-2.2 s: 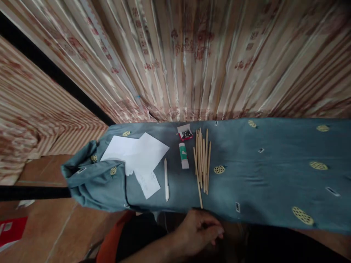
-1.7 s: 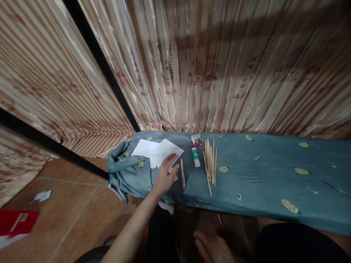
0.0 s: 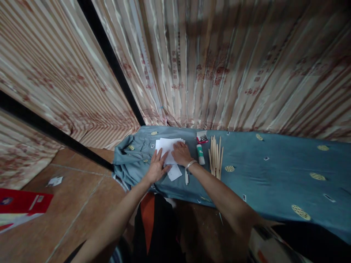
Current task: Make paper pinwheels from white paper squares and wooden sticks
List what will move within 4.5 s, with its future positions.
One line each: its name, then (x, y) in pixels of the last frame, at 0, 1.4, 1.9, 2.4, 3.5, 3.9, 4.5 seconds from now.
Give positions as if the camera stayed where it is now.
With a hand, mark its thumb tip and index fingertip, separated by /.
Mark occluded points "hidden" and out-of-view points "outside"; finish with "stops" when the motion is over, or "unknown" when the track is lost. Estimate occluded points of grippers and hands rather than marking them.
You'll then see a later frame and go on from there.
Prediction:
bunch of wooden sticks: (216, 157) (216, 157) (215, 155) (208, 154) (207, 159) (197, 159) (198, 160)
green and white glue stick: (201, 154) (201, 154) (201, 154) (201, 154) (199, 150) (190, 150) (189, 151)
small red box of pins: (202, 137) (202, 137) (202, 137) (202, 137) (200, 137) (190, 137) (189, 135)
left hand: (170, 165)/(168, 153) (168, 162)/(168, 154) (170, 163)/(171, 157) (170, 163)/(172, 158) (168, 161)/(169, 161) (169, 161)/(168, 164) (167, 161)/(166, 166)
right hand: (173, 151)/(174, 147) (218, 168)/(212, 161) (208, 165)/(219, 149) (199, 163)/(204, 151) (196, 154)/(202, 143) (186, 154)/(192, 143) (191, 155)/(197, 146)

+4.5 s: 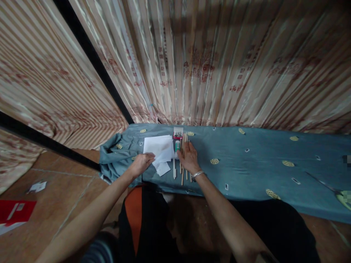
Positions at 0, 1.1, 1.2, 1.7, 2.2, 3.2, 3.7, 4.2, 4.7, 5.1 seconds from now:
white paper square: (158, 148) (216, 152) (220, 157) (224, 165) (224, 159) (219, 160) stops
left hand: (155, 159)/(155, 164) (205, 161)/(206, 161) (210, 164)/(210, 165) (215, 176)/(216, 176) (219, 183)/(228, 174) (221, 193)/(222, 172) (221, 194)/(221, 172) (222, 194)/(221, 172) (223, 196)/(220, 173) (225, 196)/(220, 173)
right hand: (179, 151)/(185, 142) (222, 164)/(227, 146) (229, 169)/(227, 156) (237, 178)/(234, 174) (236, 166)/(234, 167) (233, 161)/(232, 164) (232, 161)/(232, 164) (227, 164)/(232, 155) (222, 170)/(226, 160) (224, 171)/(229, 159)

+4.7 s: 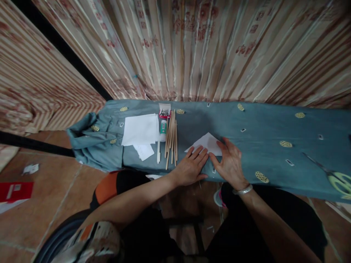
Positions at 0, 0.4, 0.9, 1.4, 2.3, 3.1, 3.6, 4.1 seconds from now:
white paper square: (207, 145) (208, 145) (209, 146) (209, 145) (207, 142) (212, 143) (219, 148) (220, 155)
left hand: (209, 179)/(209, 156) (210, 179)/(209, 156) (208, 177)/(208, 156) (204, 176)/(207, 156) (197, 180)/(198, 162) (200, 153)/(202, 144) (204, 166)/(218, 156) (207, 160)/(213, 159)
right hand: (211, 153)/(217, 142) (212, 154)/(220, 141) (237, 156)/(243, 143) (227, 160)/(219, 155) (240, 153)/(236, 144) (208, 146)/(221, 132) (225, 146)/(233, 135) (234, 155)/(243, 140)

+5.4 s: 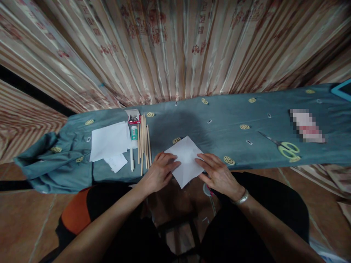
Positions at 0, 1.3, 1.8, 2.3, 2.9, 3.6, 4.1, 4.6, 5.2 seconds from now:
white paper square: (185, 161) (185, 161) (184, 160) (185, 160) (184, 160) (184, 155) (187, 151) (185, 148) (185, 147)
left hand: (169, 171)/(181, 164) (184, 186)/(184, 187) (174, 189)/(178, 174) (176, 183)/(174, 183) (163, 176)/(164, 169) (172, 168)/(177, 164) (175, 163)/(181, 152) (186, 176)/(190, 156) (187, 173)/(189, 152)
right hand: (199, 171)/(194, 161) (200, 171)/(194, 161) (199, 170)/(194, 161) (200, 169)/(195, 162) (200, 169)/(195, 162) (199, 169)/(194, 161) (201, 153)/(199, 151) (200, 147)/(198, 146) (200, 146)/(199, 144)

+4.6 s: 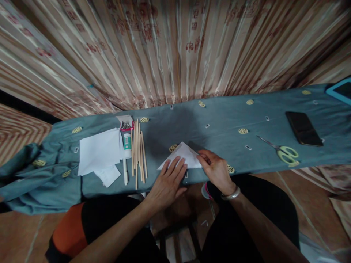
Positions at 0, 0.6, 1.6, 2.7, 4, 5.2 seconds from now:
left hand: (185, 187)/(188, 166) (185, 183)/(187, 161) (185, 184)/(187, 162) (186, 184)/(187, 162) (173, 185)/(175, 164) (162, 185)/(159, 167)
right hand: (199, 155)/(197, 153) (198, 154)/(198, 151) (199, 156)/(199, 152) (190, 162)/(196, 145) (199, 178)/(188, 168) (198, 160)/(198, 157)

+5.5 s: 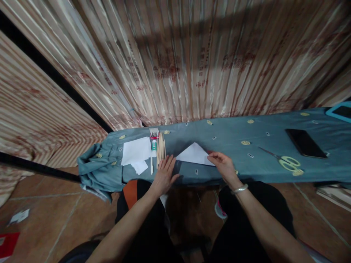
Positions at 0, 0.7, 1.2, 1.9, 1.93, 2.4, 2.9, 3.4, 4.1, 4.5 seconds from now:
white paper square: (195, 155) (175, 160) (178, 158) (179, 161) (179, 161) (179, 156) (181, 137) (175, 138) (169, 134) (172, 134)
green-handled scissors: (281, 159) (281, 159) (281, 159) (281, 159) (281, 159) (280, 156) (256, 155) (186, 158) (187, 164) (187, 162)
left hand: (179, 174)/(177, 159) (168, 155)/(171, 155) (172, 155)/(173, 155) (173, 156)/(171, 156) (173, 156)/(170, 156) (171, 152)/(170, 151) (174, 140)/(171, 137) (169, 139)/(166, 137) (163, 138)/(160, 136) (166, 139)/(164, 137)
right hand: (207, 156)/(209, 157) (188, 167)/(186, 168) (192, 158)/(190, 155) (213, 149)/(211, 146) (219, 147)/(216, 145) (286, 162)/(281, 165) (254, 155)/(254, 152) (185, 163)/(186, 159) (185, 170)/(183, 164) (184, 167)/(182, 162)

